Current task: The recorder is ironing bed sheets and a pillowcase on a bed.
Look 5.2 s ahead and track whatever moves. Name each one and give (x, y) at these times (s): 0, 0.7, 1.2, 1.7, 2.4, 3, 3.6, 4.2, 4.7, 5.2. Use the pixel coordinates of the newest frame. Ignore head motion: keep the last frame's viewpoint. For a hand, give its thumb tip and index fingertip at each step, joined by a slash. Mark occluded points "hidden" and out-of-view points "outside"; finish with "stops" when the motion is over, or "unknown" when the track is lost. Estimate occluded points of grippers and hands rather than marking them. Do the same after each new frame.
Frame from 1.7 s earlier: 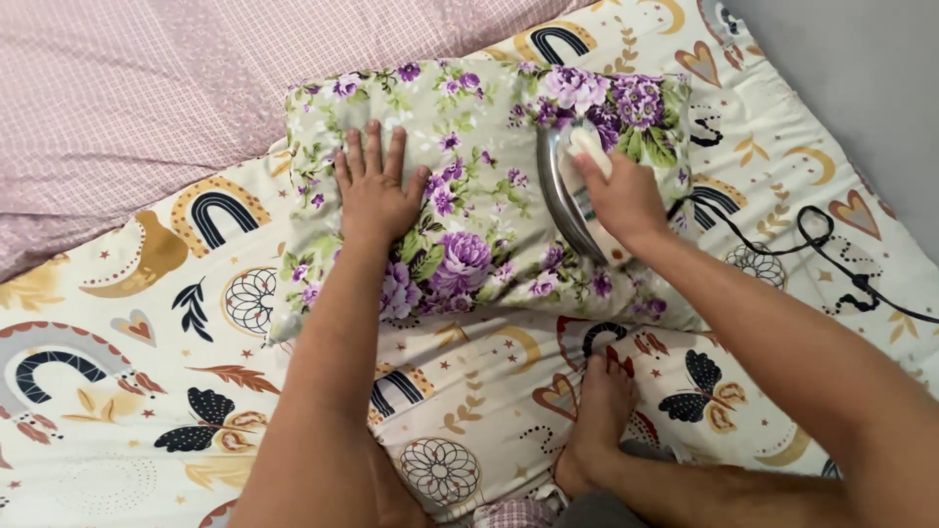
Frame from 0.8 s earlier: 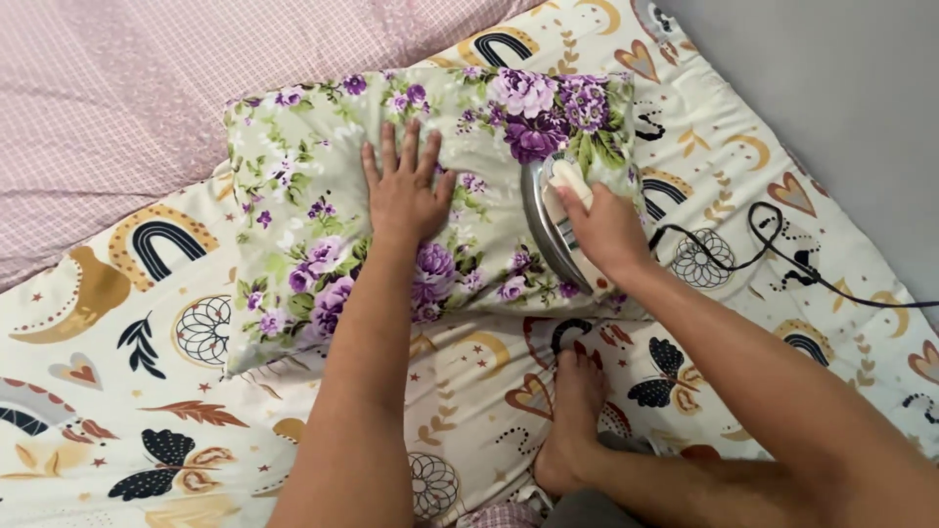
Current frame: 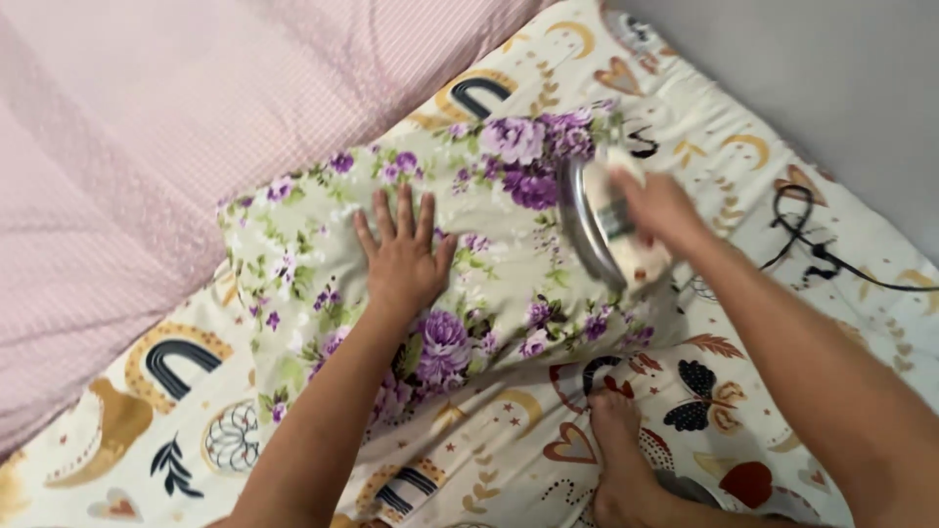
white and chrome corded iron: (613, 220) (627, 212) (609, 203) (629, 220) (604, 166) (492, 168) (303, 189) (438, 289) (307, 283) (357, 308)
left hand: (454, 237)/(427, 192) (437, 238)/(406, 190) (399, 257)/(354, 209) (402, 253)/(357, 209) (398, 245)/(356, 203) (281, 275)/(224, 246) (272, 292)/(229, 270) (273, 288)/(238, 278) (208, 276)/(211, 265) (216, 348)/(266, 362)
right hand: (617, 173)/(629, 215) (630, 164)/(640, 210) (618, 160)/(636, 182) (638, 166)/(648, 210) (619, 116)/(630, 159) (489, 123)/(525, 153) (255, 177)/(310, 167) (414, 275)/(446, 266) (274, 272)/(333, 268) (341, 294)/(382, 299)

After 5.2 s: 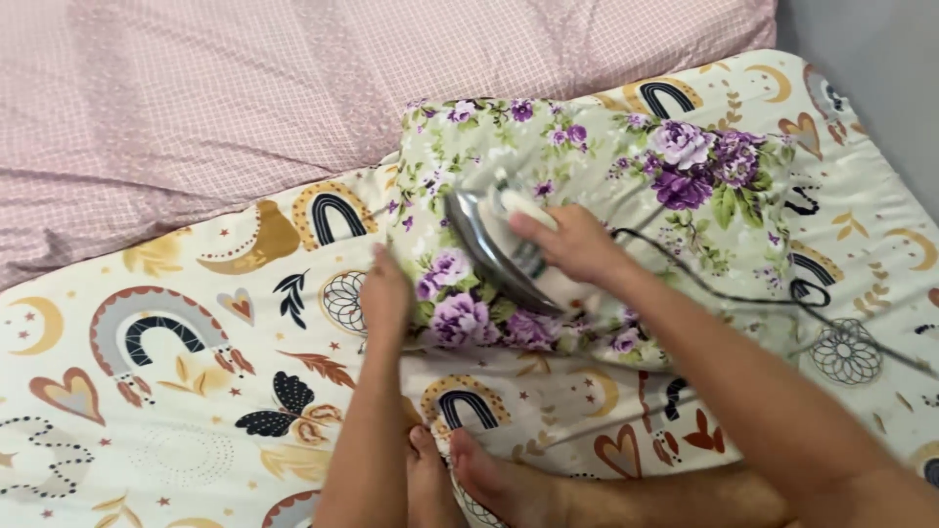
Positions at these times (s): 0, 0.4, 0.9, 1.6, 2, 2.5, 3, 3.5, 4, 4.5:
white and chrome corded iron: (509, 246) (463, 268) (405, 234) (551, 240) (588, 194) (670, 181) (675, 240) (666, 168) (696, 222) (674, 207)
left hand: (375, 242)/(392, 275) (320, 253)/(352, 259) (316, 256)/(358, 259) (463, 190)/(443, 166) (481, 193)/(474, 158) (490, 198)/(476, 160) (507, 210)/(489, 166) (510, 216)/(494, 172) (509, 213)/(493, 172) (510, 185)/(490, 148)
right hand: (508, 226)/(526, 249) (445, 243)/(469, 269) (381, 201)/(407, 234) (544, 218)/(567, 238) (583, 172)/(608, 187) (674, 135)/(689, 165) (678, 199)/(690, 230) (680, 125)/(688, 169) (706, 181)/(718, 210) (685, 164)/(692, 206)

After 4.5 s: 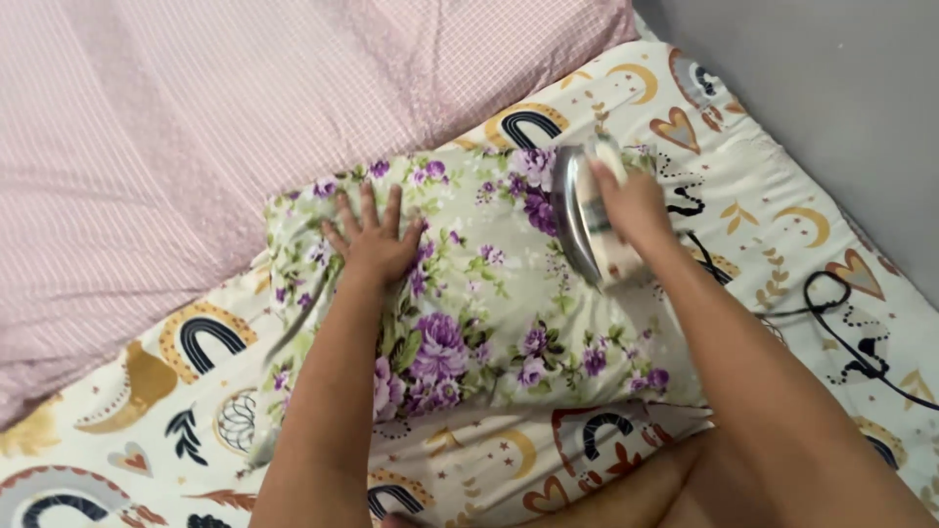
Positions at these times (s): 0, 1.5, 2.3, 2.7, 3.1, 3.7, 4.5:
white and chrome corded iron: (594, 213) (617, 208) (462, 199) (598, 213) (744, 227) (753, 198) (753, 198)
pillow in purple floral pillowcase: (472, 286) (472, 286) (472, 286) (472, 286) (472, 286) (500, 267) (509, 247)
left hand: (418, 222)/(393, 185) (421, 225)/(397, 190) (400, 215)/(386, 187) (405, 216)/(384, 185) (480, 225)/(465, 189) (323, 174)/(295, 178) (301, 266)/(291, 260)
right hand: (595, 167)/(614, 207) (633, 152)/(651, 183) (455, 162)/(481, 183) (597, 169)/(625, 194) (763, 183)/(778, 215) (639, 147)/(649, 133) (692, 206)/(683, 201)

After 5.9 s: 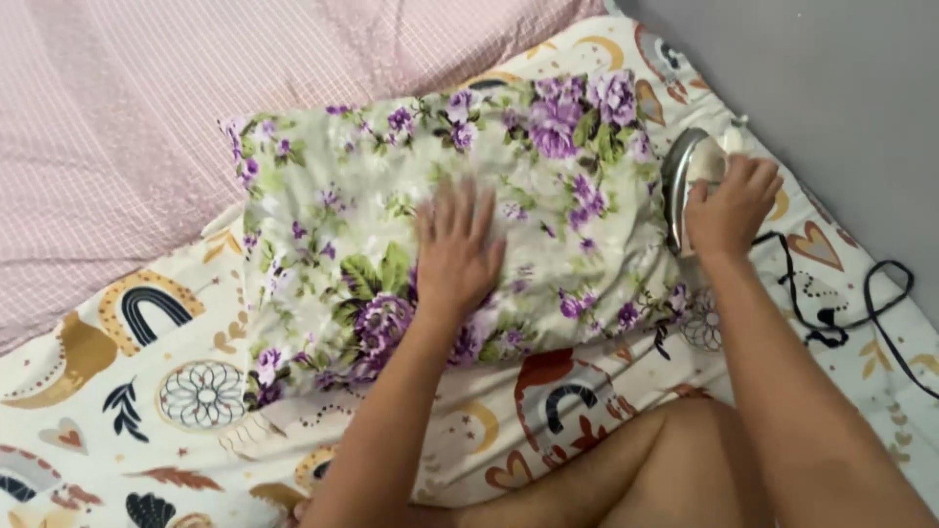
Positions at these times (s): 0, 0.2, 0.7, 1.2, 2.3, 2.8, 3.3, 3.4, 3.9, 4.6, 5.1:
white and chrome corded iron: (697, 191) (709, 206) (606, 263) (545, 174) (612, 217) (637, 200) (644, 239) (648, 287) (534, 251) (466, 216) (501, 360)
left hand: (487, 230)/(469, 186) (499, 251)/(488, 209) (500, 247)/(485, 208) (487, 248)/(473, 207) (488, 249)/(473, 209) (488, 247)/(472, 207) (485, 248)/(472, 208) (485, 249)/(471, 207) (412, 198)/(398, 166) (395, 201)/(375, 156) (347, 241)/(324, 195)
right hand: (703, 182)/(728, 157) (726, 183)/(735, 179) (604, 223)/(610, 233) (543, 130)/(559, 141) (594, 180)/(614, 186) (650, 180)/(664, 192) (661, 207)/(669, 225) (659, 252)/(672, 264) (553, 215)/(566, 234) (501, 163)/(509, 187) (551, 275)/(558, 297)

